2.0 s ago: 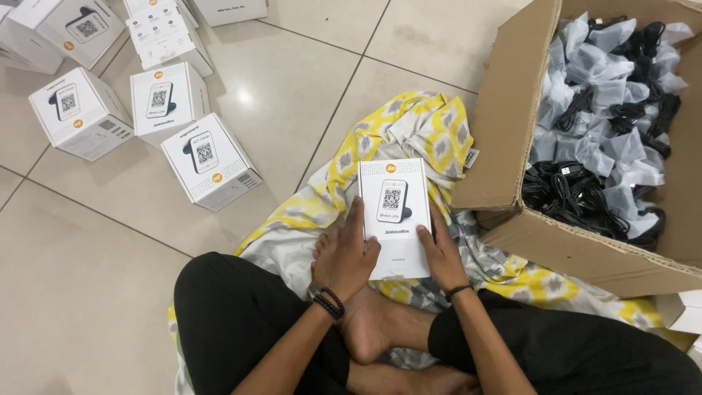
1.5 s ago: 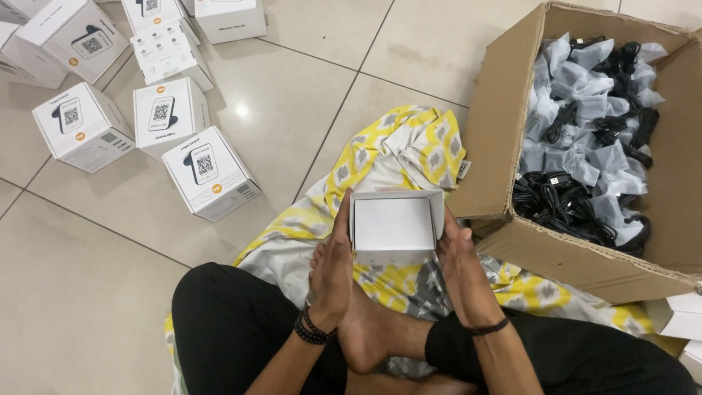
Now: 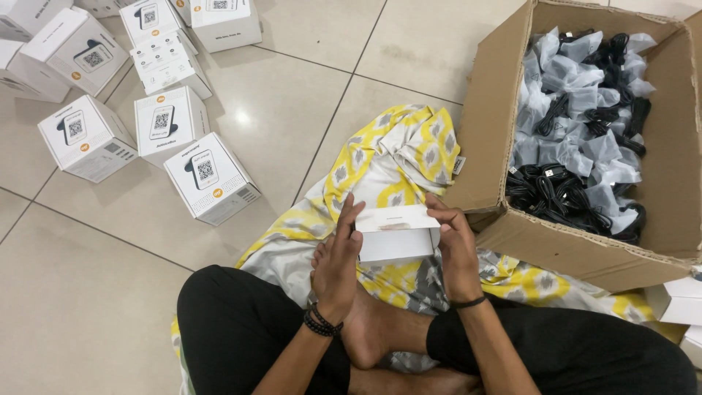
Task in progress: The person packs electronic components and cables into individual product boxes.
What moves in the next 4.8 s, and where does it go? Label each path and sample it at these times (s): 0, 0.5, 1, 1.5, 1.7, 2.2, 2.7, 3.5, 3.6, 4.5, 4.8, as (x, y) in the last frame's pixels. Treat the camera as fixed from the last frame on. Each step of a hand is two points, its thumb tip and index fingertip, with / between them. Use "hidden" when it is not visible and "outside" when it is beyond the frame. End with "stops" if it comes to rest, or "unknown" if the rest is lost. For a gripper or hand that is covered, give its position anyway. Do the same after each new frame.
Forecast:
white product box with QR code: (396, 234) (418, 228) outside outside stops
white product box with QR code: hidden hidden hidden hidden hidden outside outside (370, 208) (371, 204) (385, 226) (397, 236)
left hand: (358, 235)/(361, 203) (413, 275)/(382, 204) outside (621, 241)/(630, 207) (441, 214)/(444, 177) outside outside (344, 220)/(338, 214) (347, 222)/(338, 216) (368, 272)/(353, 248) (389, 277)/(386, 254)
right hand: (443, 227)/(430, 215) (477, 254)/(483, 196) outside outside (463, 197)/(480, 169) outside outside/(122, 353) (411, 229)/(420, 200) (399, 232)/(409, 201) (382, 296)/(384, 293) (412, 271)/(390, 262)

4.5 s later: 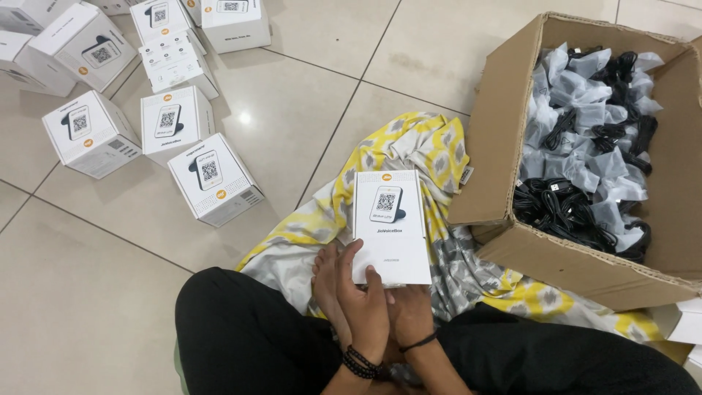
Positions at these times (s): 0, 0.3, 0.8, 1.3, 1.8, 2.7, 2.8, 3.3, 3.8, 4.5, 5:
white product box with QR code: (389, 225) (402, 235) (396, 226) (396, 228) (396, 229) (396, 223) stops
white cardboard insert: hidden hidden (398, 223) (399, 222) (363, 141) (302, 183) stops
coiled black USB cable: hidden hidden hidden hidden hidden (614, 182) (682, 183) (527, 240) (457, 232) (391, 224) (380, 220)
adapter in translucent wrap: hidden hidden hidden hidden hidden hidden hidden (510, 201) (391, 217) (400, 240) (398, 220)
left hand: (373, 269)/(359, 245) (394, 274)/(392, 251) (402, 187)/(401, 180) (396, 230)/(397, 198) (351, 167)/(328, 130) (522, 194)/(520, 184) (517, 191)/(514, 183) (489, 189)/(500, 176) (388, 203)/(385, 198) (382, 228)/(382, 222) (379, 232)/(378, 205)
right hand: (384, 296)/(386, 293) (416, 271)/(394, 261) (387, 275)/(392, 254) (385, 284)/(389, 259) (385, 281)/(392, 255) (567, 200)/(582, 202) (603, 204)/(617, 209) (458, 257)/(465, 241) (383, 246)/(388, 211) (395, 248)/(395, 240) (397, 217)/(396, 226)

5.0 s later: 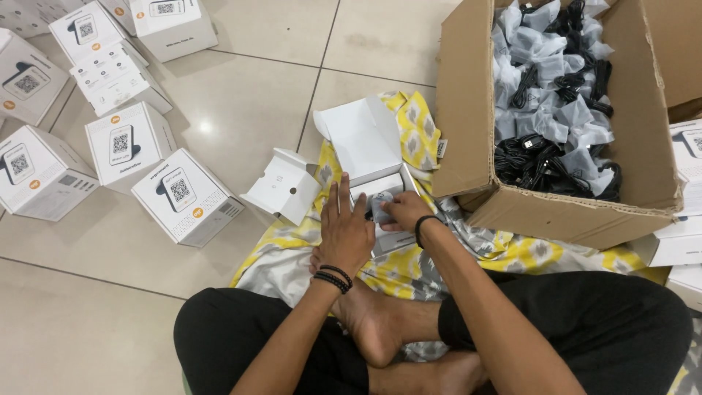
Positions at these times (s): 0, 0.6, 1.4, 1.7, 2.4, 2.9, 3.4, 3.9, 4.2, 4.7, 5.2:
white product box with QR code: (384, 208) (382, 210) (359, 213) (359, 213) (395, 207) (387, 207) (383, 199) (386, 198) (402, 210) (397, 220) (408, 227)
white cardboard insert: (283, 188) (283, 188) (278, 189) (336, 179) (391, 203) (384, 204) (387, 191) (382, 198) hidden hidden hidden
left hand: (367, 222)/(361, 196) (367, 224)/(360, 195) (289, 221)/(263, 207) (326, 240)/(303, 214) (360, 236)/(357, 213) (363, 231)/(352, 213) (371, 199)/(357, 176) (314, 149)/(336, 139) (357, 199)/(354, 180) (360, 225)/(344, 202) (355, 208)/(370, 184)
right hand: (381, 203)/(382, 212) (380, 191)/(381, 202) (293, 177)/(296, 153) (363, 182)/(367, 153) (423, 199)/(423, 179) (413, 205)/(416, 186) (408, 211)/(416, 175) (448, 118)/(411, 130) (443, 167)/(410, 172) (445, 197)/(426, 184) (472, 195)/(424, 187)

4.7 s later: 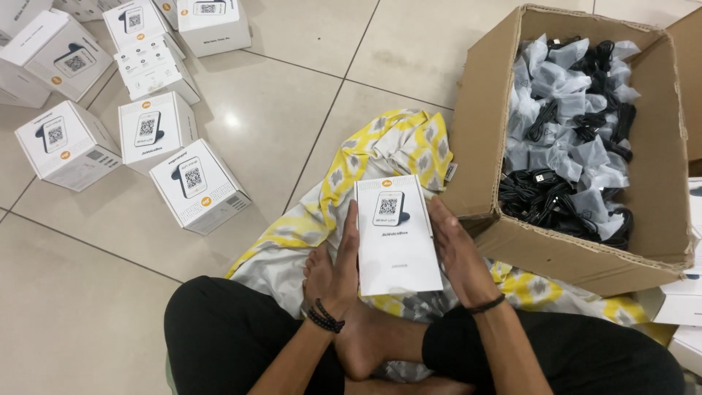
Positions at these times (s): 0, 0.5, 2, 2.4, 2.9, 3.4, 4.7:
white product box with QR code: (396, 234) (404, 242) outside hidden hidden hidden hidden
white product box with QR code: hidden hidden hidden outside outside (158, 307) (383, 217)
left hand: (360, 234)/(349, 210) (356, 217)/(375, 196) (505, 242)/(508, 205) outside/(33, 390) outside (128, 323)/(111, 291) (357, 245)/(330, 225)
right hand: (447, 219)/(432, 203) (471, 219)/(427, 206) (581, 218)/(579, 200) (83, 364)/(85, 342) outside (256, 294)/(257, 248) (413, 262)/(407, 257)

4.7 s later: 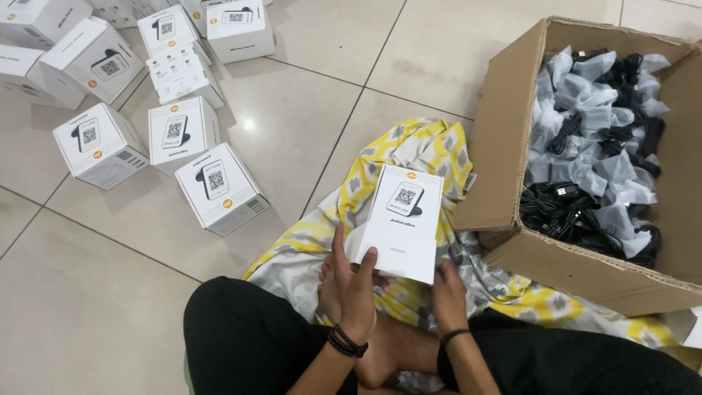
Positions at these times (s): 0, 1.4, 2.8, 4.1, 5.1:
white cardboard insert: hidden (398, 225) (328, 210) stops
coiled black USB cable: hidden hidden hidden (645, 219) (425, 217)
left hand: (374, 251)/(346, 229) (391, 207)/(396, 188) (324, 215)/(306, 192) (494, 195)/(495, 186) (369, 232)/(364, 217)
right hand: (429, 271)/(423, 265) (396, 276)/(393, 268) (395, 268)/(405, 249) (598, 211)/(608, 210) (427, 234)/(433, 215)

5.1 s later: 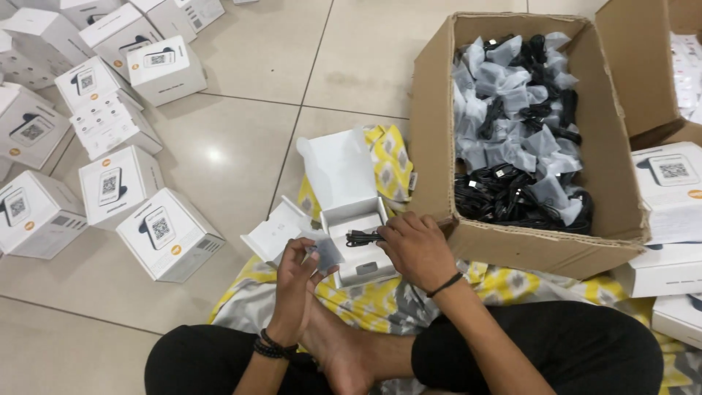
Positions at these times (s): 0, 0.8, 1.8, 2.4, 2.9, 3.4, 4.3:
white cardboard insert: (278, 232) (278, 232) (278, 232) (282, 235) (363, 239) (364, 248) (362, 242)
coiled black USB cable: (364, 237) (331, 258) (331, 258) (331, 258) hidden hidden hidden
adapter in translucent wrap: (321, 252) (357, 287) (363, 230) (362, 243) hidden hidden hidden
left hand: (323, 257)/(316, 242) (346, 271)/(350, 270) (345, 273)/(335, 241) (285, 272)/(255, 251) (336, 279)/(330, 251) (342, 272)/(334, 258) (297, 186)/(314, 178)
right hand: (381, 247)/(383, 228) (357, 304)/(355, 275) (363, 226)/(367, 229) (301, 227)/(307, 207) (393, 240)/(399, 221) (393, 256)/(397, 236) (403, 159)/(387, 165)

